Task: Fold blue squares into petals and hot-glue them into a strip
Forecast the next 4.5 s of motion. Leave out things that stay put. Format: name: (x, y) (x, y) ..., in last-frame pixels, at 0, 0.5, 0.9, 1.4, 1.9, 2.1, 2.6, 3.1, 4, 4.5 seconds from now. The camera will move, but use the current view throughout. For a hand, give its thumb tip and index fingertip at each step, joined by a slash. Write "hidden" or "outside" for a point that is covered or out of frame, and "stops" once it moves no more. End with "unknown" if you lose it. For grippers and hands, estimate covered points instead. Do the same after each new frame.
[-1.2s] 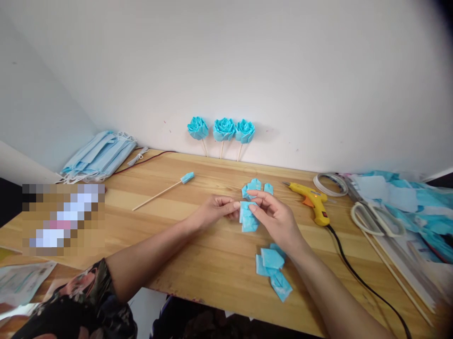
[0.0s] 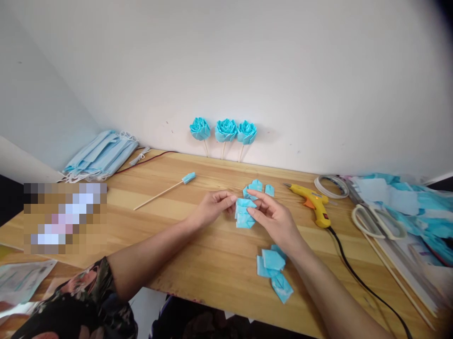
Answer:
strip of blue petals: (245, 212) (245, 211) (247, 212) (245, 200) (242, 193) (243, 190) (248, 196) (245, 195) (240, 192) (237, 190)
left hand: (240, 197)/(235, 208) (243, 207)/(237, 213) (245, 209)/(239, 215) (240, 196)/(236, 204) (240, 193)/(234, 200) (242, 192)/(234, 197) (243, 198)/(240, 205) (241, 198)/(236, 206) (237, 191)/(232, 203) (233, 187)/(230, 200)
right hand: (249, 208)/(246, 192) (250, 205)/(246, 192) (247, 209)/(243, 192) (249, 205)/(247, 186) (249, 195)/(244, 180) (246, 193)/(242, 178) (250, 198)/(248, 183) (251, 196)/(248, 183) (263, 189)/(256, 181) (323, 199)/(324, 208)

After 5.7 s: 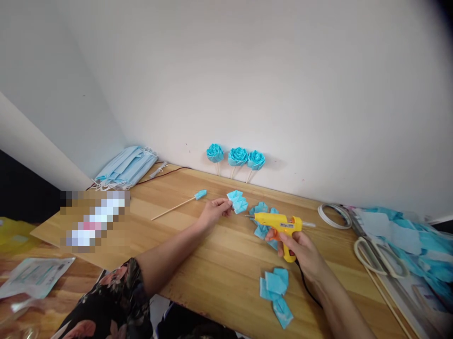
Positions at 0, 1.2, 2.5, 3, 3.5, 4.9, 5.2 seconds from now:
yellow hot glue gun: (282, 226) (273, 227) (277, 226) (275, 228) hidden (311, 226) (311, 226)
folded blue petal: (275, 283) (275, 283) (275, 283) (275, 283) (275, 283) (255, 241) (253, 228)
right hand: (278, 230)/(269, 233) (272, 232)/(268, 242) (274, 231)/(270, 235) (272, 232)/(274, 217) unknown

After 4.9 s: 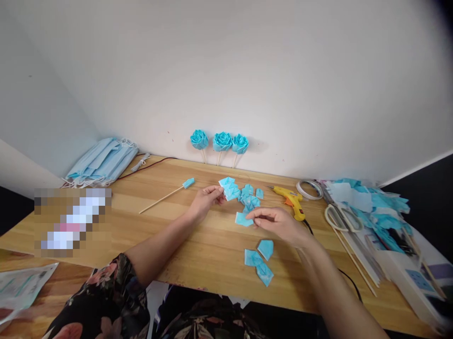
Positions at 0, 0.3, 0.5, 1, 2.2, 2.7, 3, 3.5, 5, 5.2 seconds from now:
strip of blue petals: (229, 188) (229, 188) (229, 188) (232, 190) (234, 193) (234, 193) (234, 195) (237, 200) (236, 201) (237, 204)
folded blue petal: (243, 218) (240, 207) (237, 206) (238, 205) (237, 203) (236, 203) (236, 206) (237, 211) stops
left hand: (224, 188)/(224, 196) (224, 188)/(224, 195) (224, 187)/(224, 196) (227, 190)/(228, 197) (228, 190)/(230, 199) (234, 199)/(232, 193) (234, 200)/(232, 193) (238, 205)/(233, 192) (235, 202)/(234, 195) (236, 203)/(236, 196)
right hand: (254, 221)/(246, 220) (244, 208)/(245, 208) (240, 204)/(241, 207) (241, 202)/(242, 190) (240, 200)/(240, 202) (239, 200)/(241, 203) (241, 198)/(238, 190) (237, 205)/(234, 199) (239, 202)/(237, 195) (249, 194)/(241, 190)

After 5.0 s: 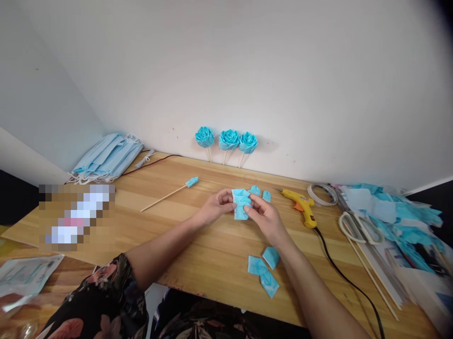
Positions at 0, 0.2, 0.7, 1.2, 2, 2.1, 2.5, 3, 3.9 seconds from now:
strip of blue petals: (241, 203) (242, 207) (246, 217) (243, 222) (241, 222) (241, 222) (240, 224) (241, 221) (243, 219)
folded blue petal: (241, 215) (241, 217) (244, 227) (243, 235) (241, 233) (240, 233) (239, 236) (240, 232) (241, 230)
left hand: (241, 205)/(240, 197) (241, 207)/(241, 198) (243, 206)/(245, 207) (243, 208)/(237, 211) stops
right hand: (245, 205)/(242, 197) (255, 197)/(247, 192) (248, 204)/(245, 195) (249, 202)/(243, 195) (249, 201)/(243, 196) (248, 203)/(242, 197) (243, 208)/(241, 202) (245, 206)/(242, 197) (251, 201)/(244, 194)

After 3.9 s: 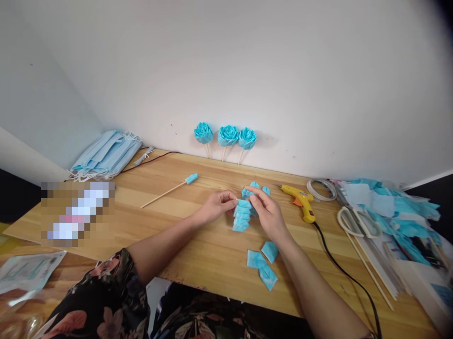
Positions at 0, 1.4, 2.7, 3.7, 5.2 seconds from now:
strip of blue petals: (242, 215) (244, 200) (248, 196) (245, 196) (238, 190)
folded blue petal: (241, 225) (245, 212) (248, 206) (246, 206) (243, 198)
right hand: (250, 196)/(244, 190) (246, 201)/(246, 184) (253, 197)/(253, 182) stops

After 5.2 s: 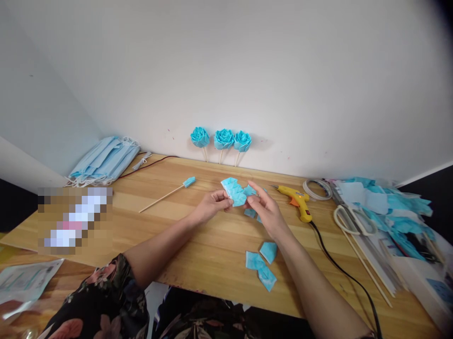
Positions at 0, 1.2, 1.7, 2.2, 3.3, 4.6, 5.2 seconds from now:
strip of blue petals: (234, 191) (236, 193) (236, 194) (235, 194) (241, 197) (226, 184) (223, 181)
yellow hot glue gun: (299, 200) (299, 200) (299, 200) hidden (301, 189) (277, 190) (262, 199)
folded blue petal: (239, 200) (241, 203) (241, 203) (240, 202) (242, 207) (231, 192) (229, 188)
left hand: (236, 202)/(230, 204) (234, 199)/(232, 205) (235, 199)/(232, 205) (233, 196)/(231, 205) (234, 196)/(232, 206) (227, 188)/(225, 195) (223, 185)/(223, 192)
right hand: (248, 198)/(247, 182) (264, 211)/(256, 205) (293, 234)/(285, 227) unknown

